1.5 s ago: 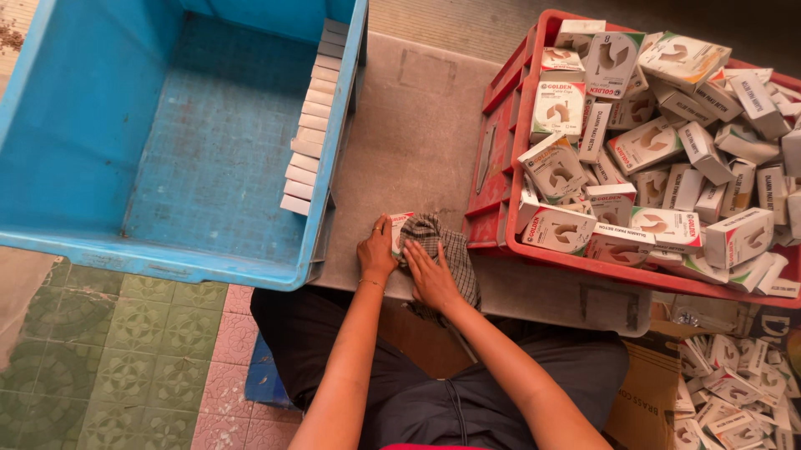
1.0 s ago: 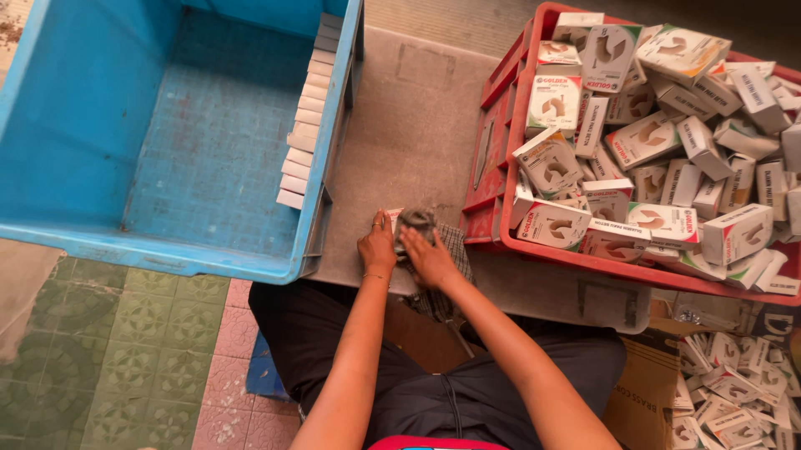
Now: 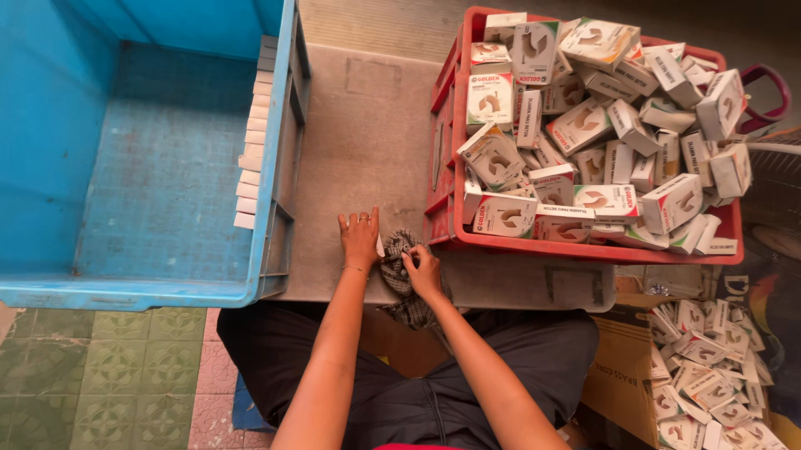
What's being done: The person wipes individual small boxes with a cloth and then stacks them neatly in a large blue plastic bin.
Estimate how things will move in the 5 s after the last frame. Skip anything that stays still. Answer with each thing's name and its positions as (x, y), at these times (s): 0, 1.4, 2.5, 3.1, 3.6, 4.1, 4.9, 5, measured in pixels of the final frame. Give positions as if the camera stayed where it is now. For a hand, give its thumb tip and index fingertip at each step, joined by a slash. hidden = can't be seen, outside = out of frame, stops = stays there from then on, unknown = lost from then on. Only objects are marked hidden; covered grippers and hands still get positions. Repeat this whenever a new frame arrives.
small white printed box: (373, 240) (361, 250) (364, 250) (356, 251) (365, 247) (357, 236) (355, 245) (355, 244)
left hand: (380, 263)/(374, 208) (369, 273)/(361, 230) (367, 260)/(358, 232) (359, 258)/(354, 230) (376, 267)/(368, 226) (362, 270)/(342, 232) (362, 263)/(346, 231) (355, 259)/(347, 230)
right hand: (403, 253)/(407, 254) (359, 278)/(362, 243) (361, 256)/(371, 245) (355, 268)/(352, 243) (373, 260)/(367, 237) (356, 277)/(358, 249) (351, 251)/(356, 234) (350, 255)/(357, 233)

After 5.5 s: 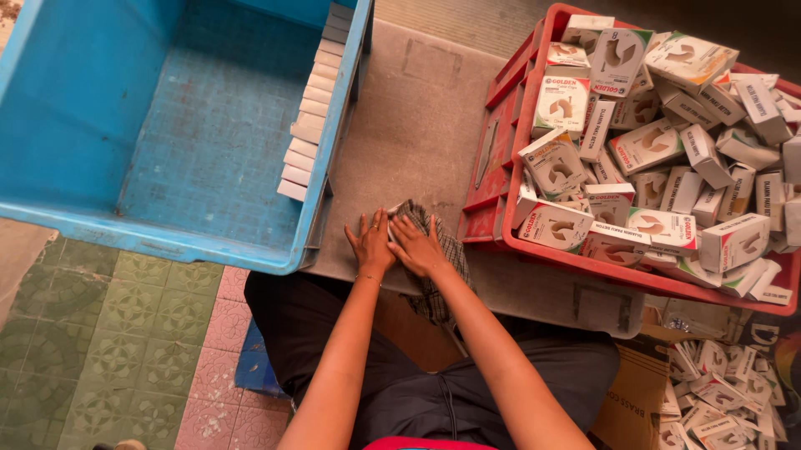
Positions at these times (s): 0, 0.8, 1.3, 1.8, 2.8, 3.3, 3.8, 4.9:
small white printed box: (393, 224) (395, 230) (395, 227) (393, 227) (398, 224) (400, 223) (398, 218) (415, 230)
left hand: (389, 250)/(384, 211) (400, 254)/(383, 211) (399, 252)/(381, 209) (398, 253)/(382, 210) (393, 247)/(380, 211) (393, 248)/(380, 210) (388, 240)/(382, 209) (418, 250)/(413, 200)
right hand: (386, 244)/(387, 223) (386, 257)/(394, 216) (395, 196)/(403, 191) (392, 234)/(399, 208) (389, 253)/(397, 219) (392, 251)/(401, 226) (387, 245)/(393, 222) (426, 260)/(440, 234)

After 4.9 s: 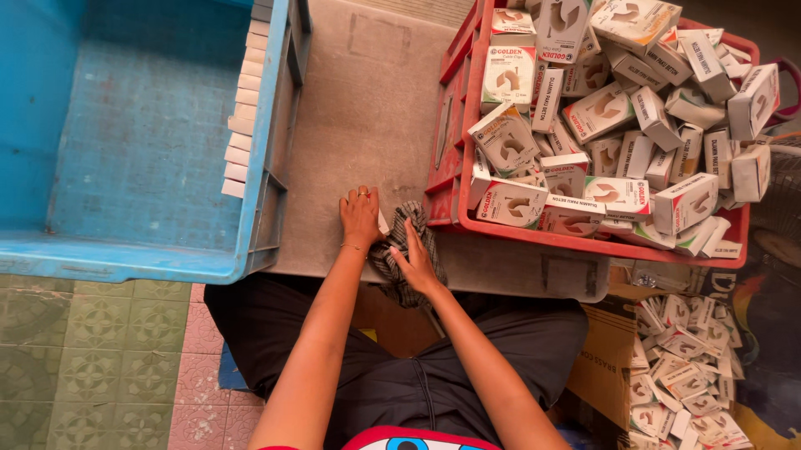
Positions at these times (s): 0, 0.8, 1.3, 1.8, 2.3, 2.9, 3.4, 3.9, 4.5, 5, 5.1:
small white printed box: (378, 219) (358, 217) (358, 216) (358, 220) (361, 221) (358, 219) (355, 223) (346, 224) (341, 230) (347, 218) (349, 219)
left hand: (383, 239)/(374, 188) (369, 246)/(360, 198) (365, 241)/(350, 193) (362, 243)/(354, 199) (365, 245)/(353, 201) (366, 241)/(354, 204) (368, 250)/(348, 207) (350, 252)/(333, 209) (352, 248)/(329, 210) (347, 240)/(331, 207) (351, 246)/(331, 207)
right hand: (390, 249)/(403, 221) (361, 256)/(351, 208) (366, 260)/(351, 218) (372, 279)/(359, 233) (369, 286)/(363, 237) (380, 278)/(363, 232) (356, 275)/(357, 222) (352, 264)/(349, 220) (323, 210)/(332, 194) (335, 236)/(350, 207) (350, 256)/(359, 225)

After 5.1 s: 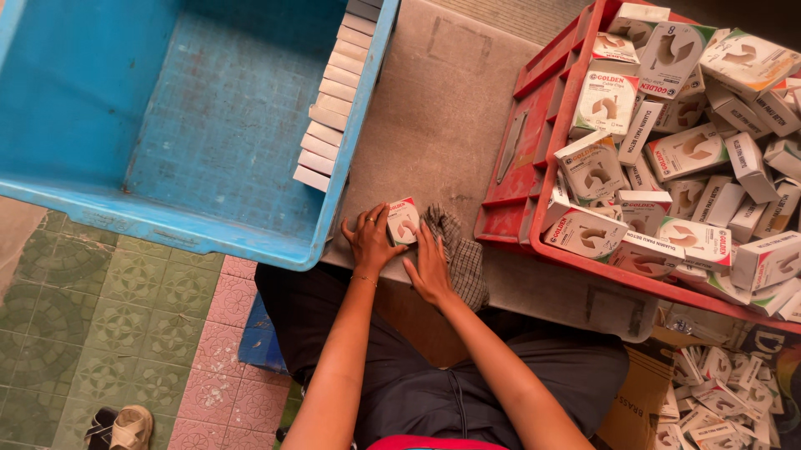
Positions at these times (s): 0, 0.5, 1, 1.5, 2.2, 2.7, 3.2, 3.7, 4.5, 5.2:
small white printed box: (403, 220) (400, 216) (402, 214) (401, 221) (399, 219) (400, 221) (412, 212) (281, 164) (304, 187) (319, 190)
left hand: (400, 247)/(387, 206) (397, 247)/(387, 207) (388, 240)/(387, 207) (403, 246)/(387, 206) (401, 251)/(388, 206) (399, 236)/(368, 211) (408, 227)/(387, 202) (268, 182)/(240, 155) (282, 176)/(285, 174) (303, 198)/(307, 189)
right hand: (403, 258)/(415, 228) (393, 253)/(396, 226) (380, 252)/(387, 221) (413, 199)/(418, 186) (394, 248)/(399, 213) (424, 229)/(419, 203) (421, 236)/(435, 216) (321, 188)/(317, 156) (261, 157)/(297, 169) (302, 137)/(300, 89)

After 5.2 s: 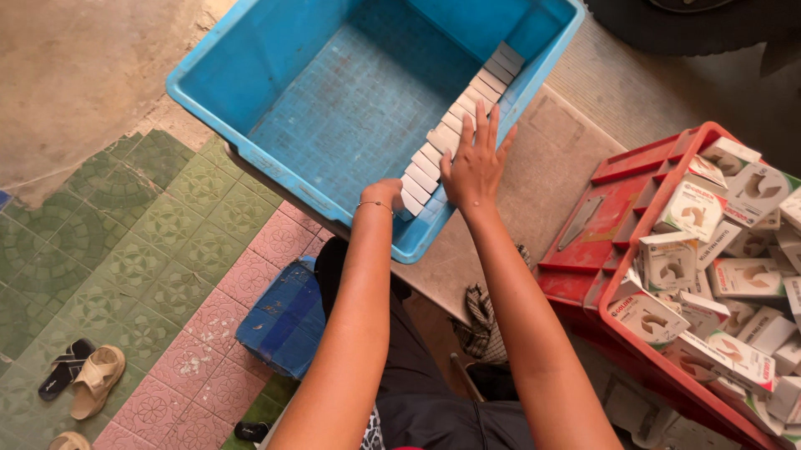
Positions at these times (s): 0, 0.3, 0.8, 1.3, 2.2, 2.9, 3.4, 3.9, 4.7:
small white printed box: (799, 404) (799, 404) (799, 404) (799, 404) (799, 404) (778, 383) (767, 373) (792, 371) (533, 238)
left hand: (397, 205)/(400, 199) (391, 208)/(395, 203) (398, 213)/(388, 187) (398, 210)/(389, 193) (432, 164)/(419, 123) (789, 356)/(782, 331) (793, 400)/outside (793, 421)/outside (540, 267)/(535, 244)
right hand: (447, 154)/(466, 117) (452, 164)/(470, 142) (454, 165)/(468, 149) (456, 163)/(466, 150) (503, 316)/(512, 279) outside outside outside (560, 312)/(578, 282)

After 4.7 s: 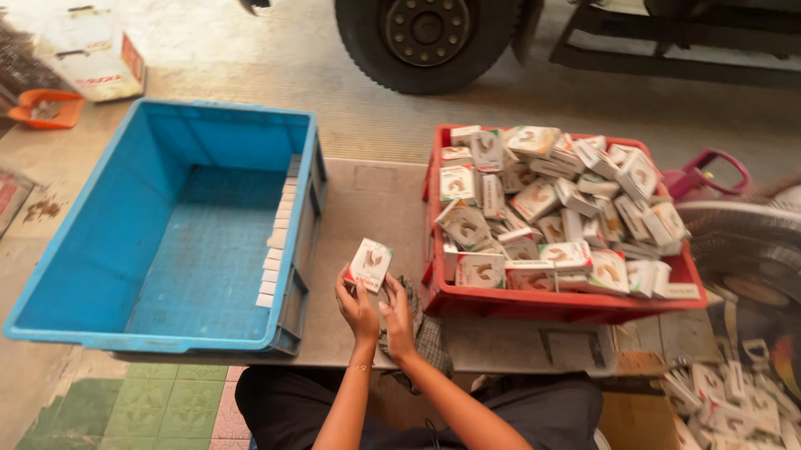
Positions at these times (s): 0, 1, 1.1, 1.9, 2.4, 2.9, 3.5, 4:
checkered gray cloth: (423, 335) (403, 342) (405, 340) (405, 341) (410, 342) (403, 344) (399, 342) (391, 344)
small white printed box: (369, 265) (360, 305) (366, 305) (376, 306) (378, 306) (380, 306) stops
left hand: (359, 282)/(346, 269) (370, 319)/(341, 300) (373, 324)/(347, 299) (372, 330)/(357, 302) (366, 324)/(356, 302) (370, 330)/(358, 304) (373, 331)/(358, 303) (369, 331)/(365, 299)
right hand: (380, 304)/(388, 276) (383, 307)/(389, 294) (386, 303)/(393, 289) (373, 327)/(365, 297) (384, 352)/(367, 317) (387, 345)/(368, 313) (374, 333)/(373, 298) (388, 332)/(380, 297)

